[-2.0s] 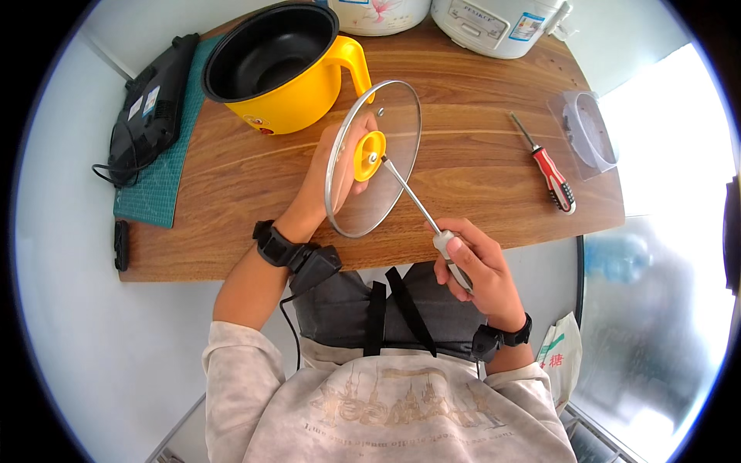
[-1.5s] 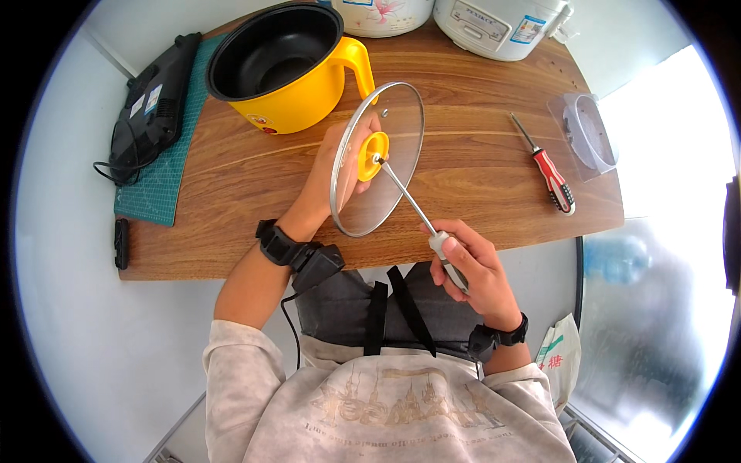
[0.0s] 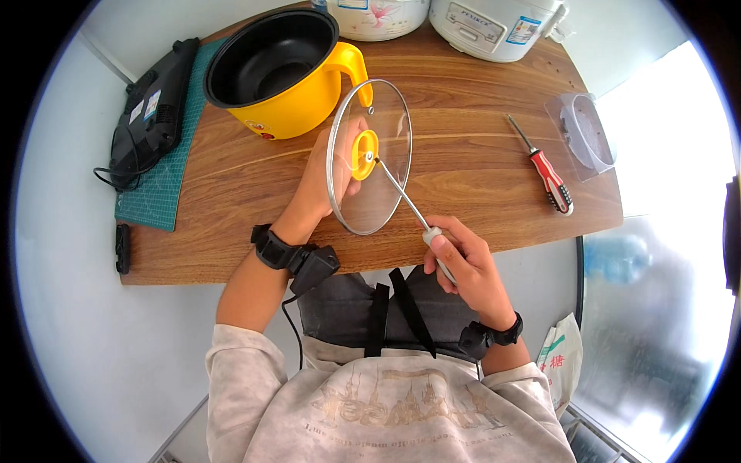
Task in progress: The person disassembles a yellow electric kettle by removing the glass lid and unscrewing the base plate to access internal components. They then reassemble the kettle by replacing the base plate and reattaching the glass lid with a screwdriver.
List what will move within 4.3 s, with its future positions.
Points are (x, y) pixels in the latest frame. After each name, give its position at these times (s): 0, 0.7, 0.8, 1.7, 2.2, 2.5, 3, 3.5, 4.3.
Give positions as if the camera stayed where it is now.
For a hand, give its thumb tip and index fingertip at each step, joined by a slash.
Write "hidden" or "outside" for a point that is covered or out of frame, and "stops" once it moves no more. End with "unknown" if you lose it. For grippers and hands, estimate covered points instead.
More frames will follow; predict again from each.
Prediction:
glass lid: (369, 156) (370, 158) (372, 160) (372, 169) (369, 166) (369, 166) (375, 168) (373, 164) (407, 174)
grey-handled screwdriver: (429, 229) (427, 229) (429, 232) (451, 209) (430, 236) (429, 236) (426, 240) (434, 212) (464, 183)
small metal screw: (369, 156) (372, 158) (373, 160) (374, 169) (371, 166) (371, 166) (376, 168) (375, 164) (408, 173)
left hand: (356, 116)/(369, 141) (355, 123)/(374, 143) (357, 123)/(377, 145) (362, 132)/(380, 151) (356, 128)/(379, 141) (362, 128)/(376, 148) (366, 130)/(380, 151) (358, 127)/(374, 148) (358, 131)/(367, 138)

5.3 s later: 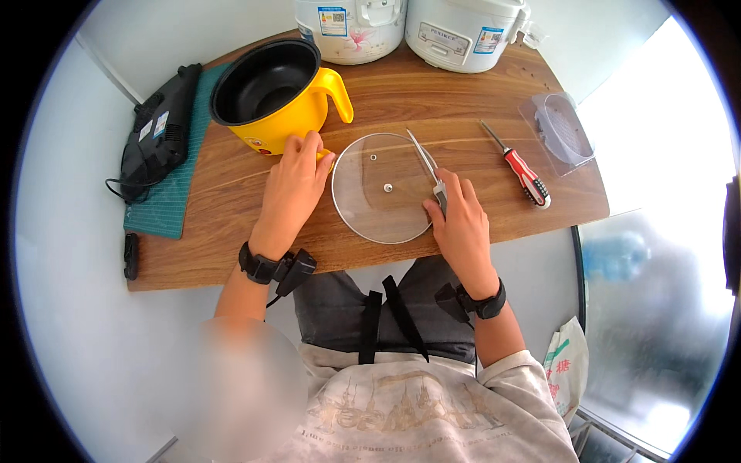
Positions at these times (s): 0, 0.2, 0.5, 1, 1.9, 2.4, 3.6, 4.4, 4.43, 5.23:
yellow lid knob: (323, 156) (319, 162) (315, 167) (315, 167) (311, 166) (375, 171) (457, 133) stops
grey-handled screwdriver: (435, 181) (439, 181) (436, 180) (436, 181) (434, 181) (455, 177) (486, 117) (401, 142) (403, 141) (479, 106)
left hand: (332, 156)/(317, 149) (330, 162)/(316, 151) (385, 192)/(383, 183) (382, 191)/(381, 184) (305, 168)/(308, 151) (368, 175)/(370, 153) (380, 188)/(377, 184) (385, 159)/(390, 167) (385, 159)/(391, 167) (364, 151)/(365, 147)
right hand: (429, 204)/(440, 175) (431, 202)/(445, 173) (428, 203)/(442, 175) (427, 204)/(440, 177) (427, 203)/(439, 178) (440, 197)/(449, 187) (477, 131)/(489, 121) (385, 165)/(395, 167) (387, 164)/(397, 165) (465, 120)/(470, 127)

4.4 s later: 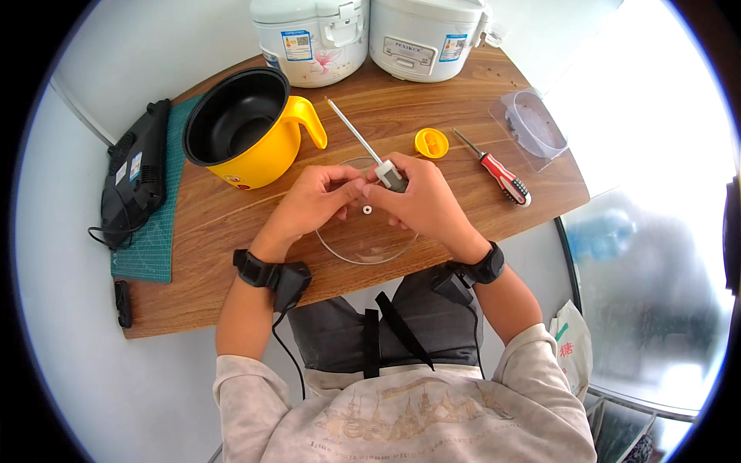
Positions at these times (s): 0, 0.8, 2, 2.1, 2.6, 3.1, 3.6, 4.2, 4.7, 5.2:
grey-handled screwdriver: (380, 162) (449, 115) (419, 244) (415, 244) (413, 246) (420, 245) (435, 224) (378, 198) (449, 113) (459, 108)
left hand: (363, 182)/(370, 189) (342, 176)/(342, 171) (361, 208)/(341, 167) (360, 207)/(342, 161) (357, 203)/(338, 161) (355, 200)/(334, 159) (357, 203)/(340, 158) (339, 181)/(343, 168) stops
right hand: (367, 188)/(376, 187) (438, 131)/(443, 138) (442, 268)/(429, 234) (442, 274)/(429, 239) (435, 279)/(422, 245) (429, 256)/(424, 234) (442, 238)/(436, 222) (377, 212)/(379, 199) (436, 138)/(444, 139) (444, 125)/(452, 123)

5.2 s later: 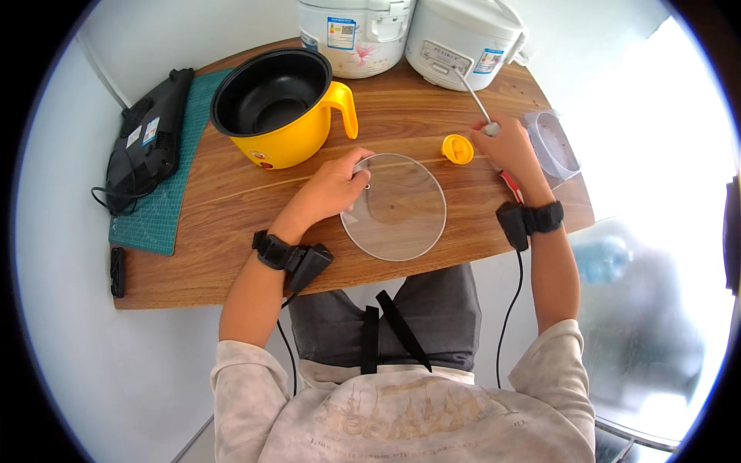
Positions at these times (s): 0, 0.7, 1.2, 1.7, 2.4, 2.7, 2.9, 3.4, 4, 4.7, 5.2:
glass lid: (393, 206) (407, 189) (429, 172) (431, 146) (433, 139) stops
grey-handled screwdriver: (487, 120) (481, 196) (499, 212) (493, 180) (490, 220) (497, 228) (492, 230) (496, 219) (459, 200) (458, 210) (448, 159)
yellow electric kettle: (278, 109) (278, 109) (278, 109) (278, 109) (278, 109) (288, 118) (322, 161) (387, 207) (362, 200) (374, 202) (374, 202)
left hand: (368, 174)/(373, 161) (369, 170)/(367, 150) (383, 168)/(389, 146) (397, 144)/(399, 128) (295, 127)/(280, 112) (263, 123)/(253, 121) (227, 148)/(254, 136) (300, 207)/(325, 213) (294, 214)/(292, 226) (385, 211)/(383, 173) (375, 211)/(385, 189)
right hand: (472, 134)/(478, 133) (460, 208)/(466, 188) (481, 220)/(487, 195) (477, 188)/(476, 162) (477, 233)/(481, 198) (479, 244)/(479, 210) (468, 248)/(469, 197) (462, 236)/(463, 179) (430, 214)/(432, 164) (482, 241)/(485, 210) (470, 160)/(495, 118)

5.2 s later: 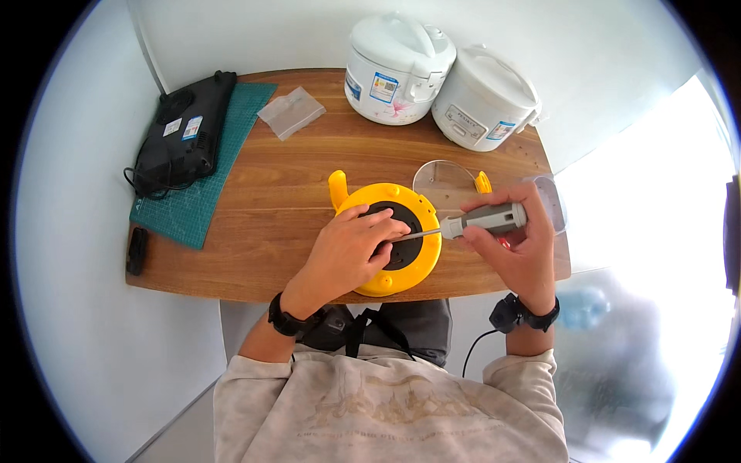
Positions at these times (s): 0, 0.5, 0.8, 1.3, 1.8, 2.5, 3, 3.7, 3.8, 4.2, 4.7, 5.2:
grey-handled screwdriver: (452, 228) (444, 214) (439, 213) (434, 211) (427, 218) (417, 216) (413, 213) (411, 213) (414, 212) (428, 215) (428, 227) (438, 221)
left hand: (389, 249)/(399, 234) (390, 254)/(402, 227) (388, 252)/(400, 227) (389, 252)/(399, 225) (390, 252)/(400, 228) (390, 249)/(398, 227) (390, 241)/(394, 226) (386, 247)/(389, 218) (386, 247)/(389, 217) (387, 250)/(392, 222) (388, 251)/(390, 235) (374, 241)/(393, 228)
right hand: (466, 231)/(489, 204) (457, 210)/(475, 184) (448, 209)/(465, 184) (442, 204)/(462, 178) (434, 221)/(449, 190) (417, 228)/(424, 194) (422, 219)/(417, 193) (387, 221)/(397, 201) (387, 219)/(397, 196) (414, 206)/(423, 199) (399, 235)/(414, 218) (446, 182)/(462, 179)

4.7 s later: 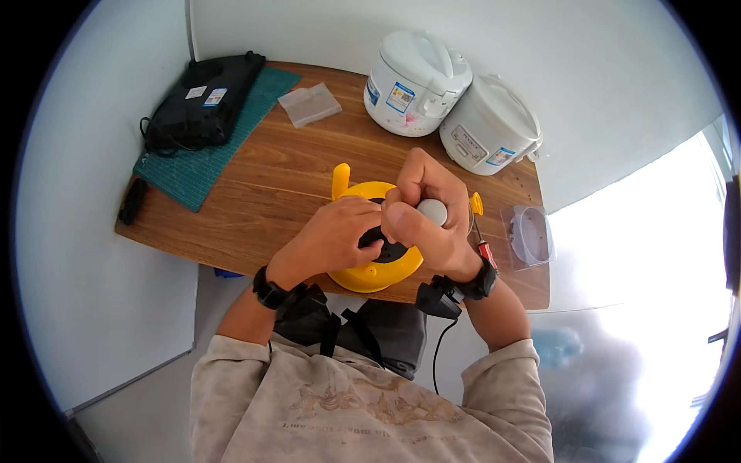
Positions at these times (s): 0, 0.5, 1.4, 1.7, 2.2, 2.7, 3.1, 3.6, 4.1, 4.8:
grey-handled screwdriver: (423, 214) (432, 213) (418, 209) (418, 202) (418, 202) (405, 201) (412, 200) stops
left hand: (378, 244)/(382, 229) (367, 233)/(387, 223) (367, 232)/(379, 222) (367, 232)/(380, 220) (369, 233)/(384, 215) (370, 235)/(384, 218) (371, 236)/(386, 218) (370, 234)/(385, 211) (369, 236)/(385, 213) (371, 236)/(386, 217)
right hand: (395, 216)/(412, 204) (445, 179)/(459, 179) (418, 169)/(433, 173) (400, 180)/(437, 170) (408, 191)/(438, 168) (394, 198)/(419, 175) (397, 197)/(424, 172) (398, 196)/(420, 170) (401, 201)/(418, 168) (402, 197)/(419, 163)

